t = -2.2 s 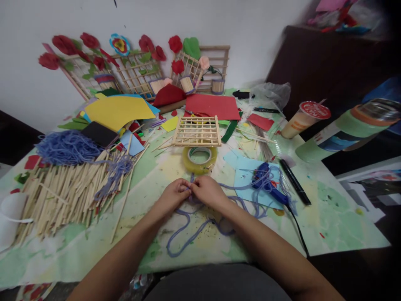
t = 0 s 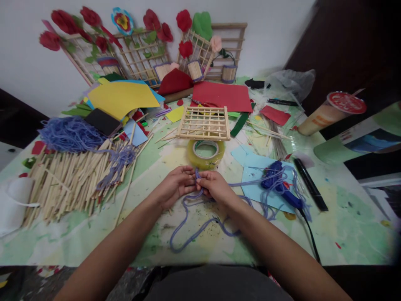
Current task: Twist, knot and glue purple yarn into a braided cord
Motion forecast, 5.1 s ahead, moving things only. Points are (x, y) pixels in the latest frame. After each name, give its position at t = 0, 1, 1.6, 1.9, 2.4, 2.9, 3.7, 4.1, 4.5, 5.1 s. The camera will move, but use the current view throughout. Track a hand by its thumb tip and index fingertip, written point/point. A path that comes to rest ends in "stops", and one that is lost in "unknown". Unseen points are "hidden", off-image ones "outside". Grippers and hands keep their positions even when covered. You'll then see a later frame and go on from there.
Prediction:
purple yarn strands: (197, 186) (197, 188) (196, 188) (195, 186) (194, 188) (193, 188) (197, 184) (197, 184) (194, 189) (194, 194)
left hand: (194, 178)/(192, 169) (197, 180)/(197, 183) (197, 188)/(196, 178) (185, 183)/(189, 173) (133, 199)/(143, 187) unknown
right hand: (197, 181)/(199, 187) (197, 189)/(198, 193) (195, 189)/(194, 191) (199, 190)/(194, 187) (199, 190)/(194, 186) (200, 190)/(194, 186) (196, 191)/(196, 191) (195, 189)/(201, 192) (192, 218)/(193, 219) (200, 187)/(199, 186)

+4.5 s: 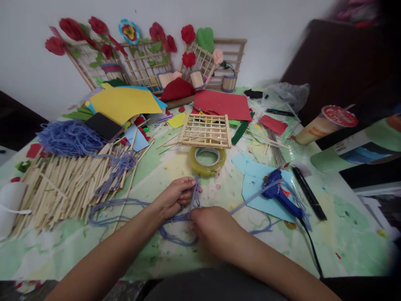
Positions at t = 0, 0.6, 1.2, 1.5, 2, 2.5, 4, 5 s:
purple yarn strands: (195, 196) (196, 202) (202, 202) (203, 205) (200, 201) (196, 202) (196, 208) (195, 205)
blue hot glue gun: (279, 191) (279, 191) (279, 191) (279, 191) (279, 191) (279, 191) (279, 191) (286, 180)
light blue paper sheet: (259, 189) (259, 189) (259, 189) (259, 189) (259, 189) (259, 189) (259, 189) (264, 170)
right hand: (194, 227)/(194, 228) (202, 195)/(202, 194) (196, 206)/(198, 195) (207, 207)/(197, 195) (198, 202)/(205, 206) (209, 200)/(216, 205) (203, 226)/(195, 206) (252, 184)/(256, 173)

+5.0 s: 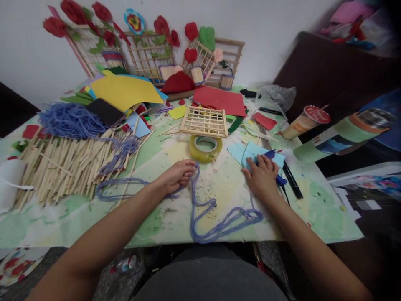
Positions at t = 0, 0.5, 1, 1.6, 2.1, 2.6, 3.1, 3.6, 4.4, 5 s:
purple yarn strands: (195, 184) (195, 179) (196, 178) (196, 179) (207, 178) (200, 174) (199, 176) (196, 177) (195, 178) (200, 176)
left hand: (197, 170)/(194, 166) (198, 170)/(195, 167) (198, 172)/(193, 171) (195, 174)/(192, 178) (205, 181)/(203, 182) (202, 171)/(199, 173) (202, 171)/(198, 172) (200, 167)/(195, 168) (196, 160)/(193, 169) (197, 166)/(194, 166)
right hand: (244, 169)/(248, 160) (193, 169)/(193, 168) (202, 174)/(201, 174) (200, 172)/(202, 176) (203, 165)/(206, 170) (201, 169)/(204, 172) (202, 175)/(200, 174) (199, 183)/(198, 184) (200, 181)/(197, 180) (307, 141)/(295, 144)

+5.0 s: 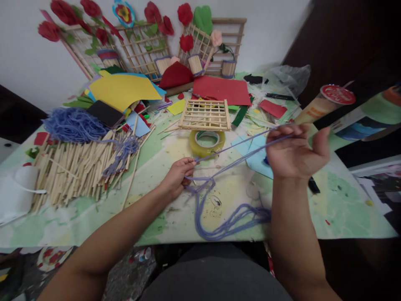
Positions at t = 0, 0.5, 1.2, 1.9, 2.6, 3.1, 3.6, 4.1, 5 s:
purple yarn strands: (200, 174) (201, 171) (197, 172) (197, 174) (201, 170) (203, 167) (203, 166) (202, 165) (201, 171)
left hand: (198, 163)/(195, 163) (200, 164)/(196, 164) (201, 164)/(198, 166) (196, 167)/(192, 170) (196, 162)/(194, 161) (184, 169)/(186, 161) (125, 137)/(134, 133) (201, 162)/(201, 160) (203, 167)/(197, 167)
right hand: (326, 126)/(311, 131) (233, 150)/(236, 147) (201, 166)/(199, 168) (201, 166)/(204, 173) (203, 161)/(207, 166) (205, 168)/(208, 166) (207, 169)/(209, 166) (204, 168)/(206, 169) (198, 176)/(201, 186)

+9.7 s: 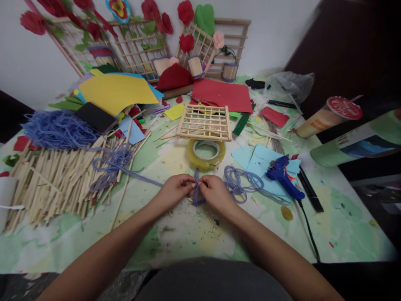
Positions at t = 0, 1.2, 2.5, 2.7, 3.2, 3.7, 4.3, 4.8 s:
purple yarn strands: (197, 186) (195, 186) (201, 188) (199, 185) (200, 185) (200, 183) (199, 186) (199, 195)
left hand: (194, 186)/(198, 184) (195, 187)/(197, 187) (173, 191)/(177, 176) (102, 162)/(108, 152) (186, 183)/(187, 173) unknown
right hand: (199, 183)/(198, 191) (199, 182)/(199, 188) (205, 186)/(208, 186) (205, 187)/(207, 186) (205, 187)/(208, 186) (203, 187)/(204, 187) (203, 187)/(204, 190) (199, 228)/(192, 223)

